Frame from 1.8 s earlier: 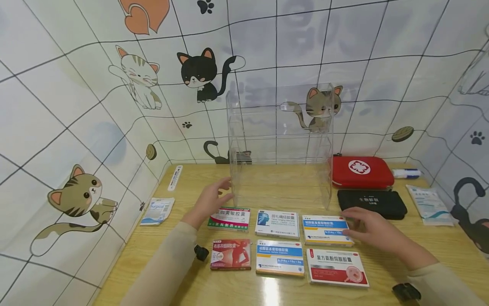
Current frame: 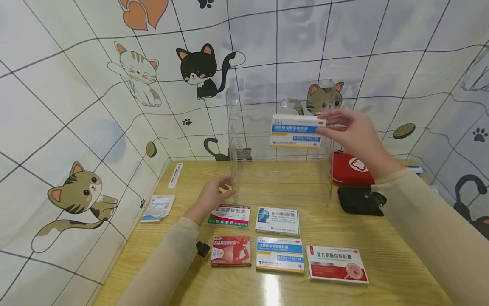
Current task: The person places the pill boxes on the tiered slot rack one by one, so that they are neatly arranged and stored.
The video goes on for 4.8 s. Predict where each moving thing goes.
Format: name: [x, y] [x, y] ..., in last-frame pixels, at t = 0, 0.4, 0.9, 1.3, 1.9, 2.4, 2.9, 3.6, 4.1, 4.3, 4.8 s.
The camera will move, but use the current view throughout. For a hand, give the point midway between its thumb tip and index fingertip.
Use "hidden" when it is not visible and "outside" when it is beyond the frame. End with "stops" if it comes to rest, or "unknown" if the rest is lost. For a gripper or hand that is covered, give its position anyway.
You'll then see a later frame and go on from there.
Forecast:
blue, white and yellow pill box: [297, 132] [275, 87] [259, 86] [251, 95] stops
white and red pill box: [337, 264] [337, 264] [337, 264] [337, 264] [337, 264] [337, 264] [337, 264] [339, 265] [335, 229] [331, 190] [316, 108]
right hand: [321, 124] [296, 80] [278, 79] [270, 87] [289, 123] [331, 195] [352, 256] [357, 257] [359, 220] [357, 184] [343, 100]

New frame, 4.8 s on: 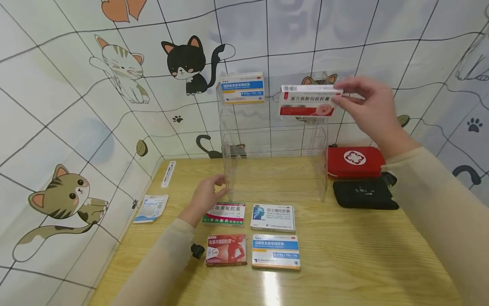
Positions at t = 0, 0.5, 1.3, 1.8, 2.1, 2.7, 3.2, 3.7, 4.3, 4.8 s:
white and red pill box: [309, 101] [301, 61] [298, 72] [291, 84] stops
right hand: [337, 92] [325, 52] [320, 60] [314, 73] [318, 73] [319, 160] [302, 206] [292, 211] stops

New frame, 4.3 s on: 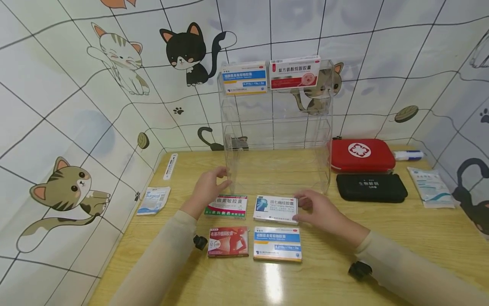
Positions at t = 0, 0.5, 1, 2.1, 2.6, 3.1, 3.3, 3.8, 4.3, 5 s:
white pill box with blue head picture: [276, 209] [276, 210] [275, 183] [254, 98] [249, 104] stops
right hand: [296, 207] [296, 207] [296, 177] [274, 94] [268, 99] [279, 134] [283, 163] [296, 234] [298, 240] [299, 238]

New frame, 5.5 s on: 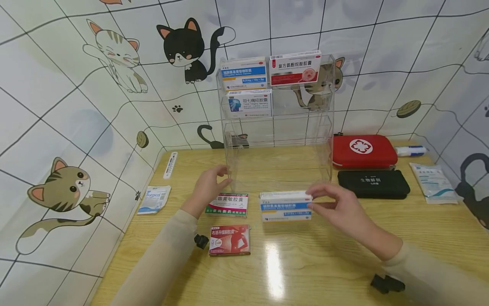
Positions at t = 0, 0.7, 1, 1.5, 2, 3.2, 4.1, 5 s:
blue, white and yellow pill box: [286, 207] [311, 85] [309, 80] [307, 80] [299, 95] [296, 98] stops
green, white and magenta pill box: [227, 204] [227, 204] [227, 204] [227, 204] [227, 204] [227, 204] [226, 204] [246, 208]
right hand: [310, 199] [341, 79] [337, 72] [333, 71] [324, 85] [280, 159] [244, 202] [263, 196]

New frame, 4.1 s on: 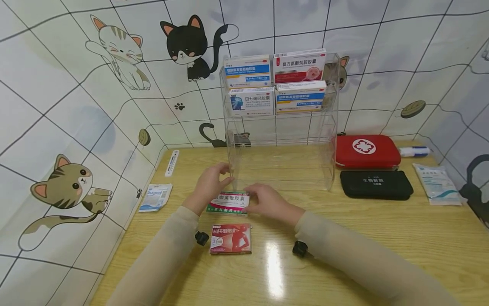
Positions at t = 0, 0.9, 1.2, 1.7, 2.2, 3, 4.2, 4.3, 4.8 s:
green, white and magenta pill box: [228, 203] [248, 207] [261, 181] [263, 130] [257, 126] [255, 130] stops
red pill box: [231, 239] [231, 239] [231, 239] [231, 239] [231, 239] [231, 239] [235, 238] [237, 237] [261, 209]
right hand: [246, 201] [265, 195] [282, 174] [287, 126] [278, 121] [267, 178] [248, 235] [250, 235] [277, 202]

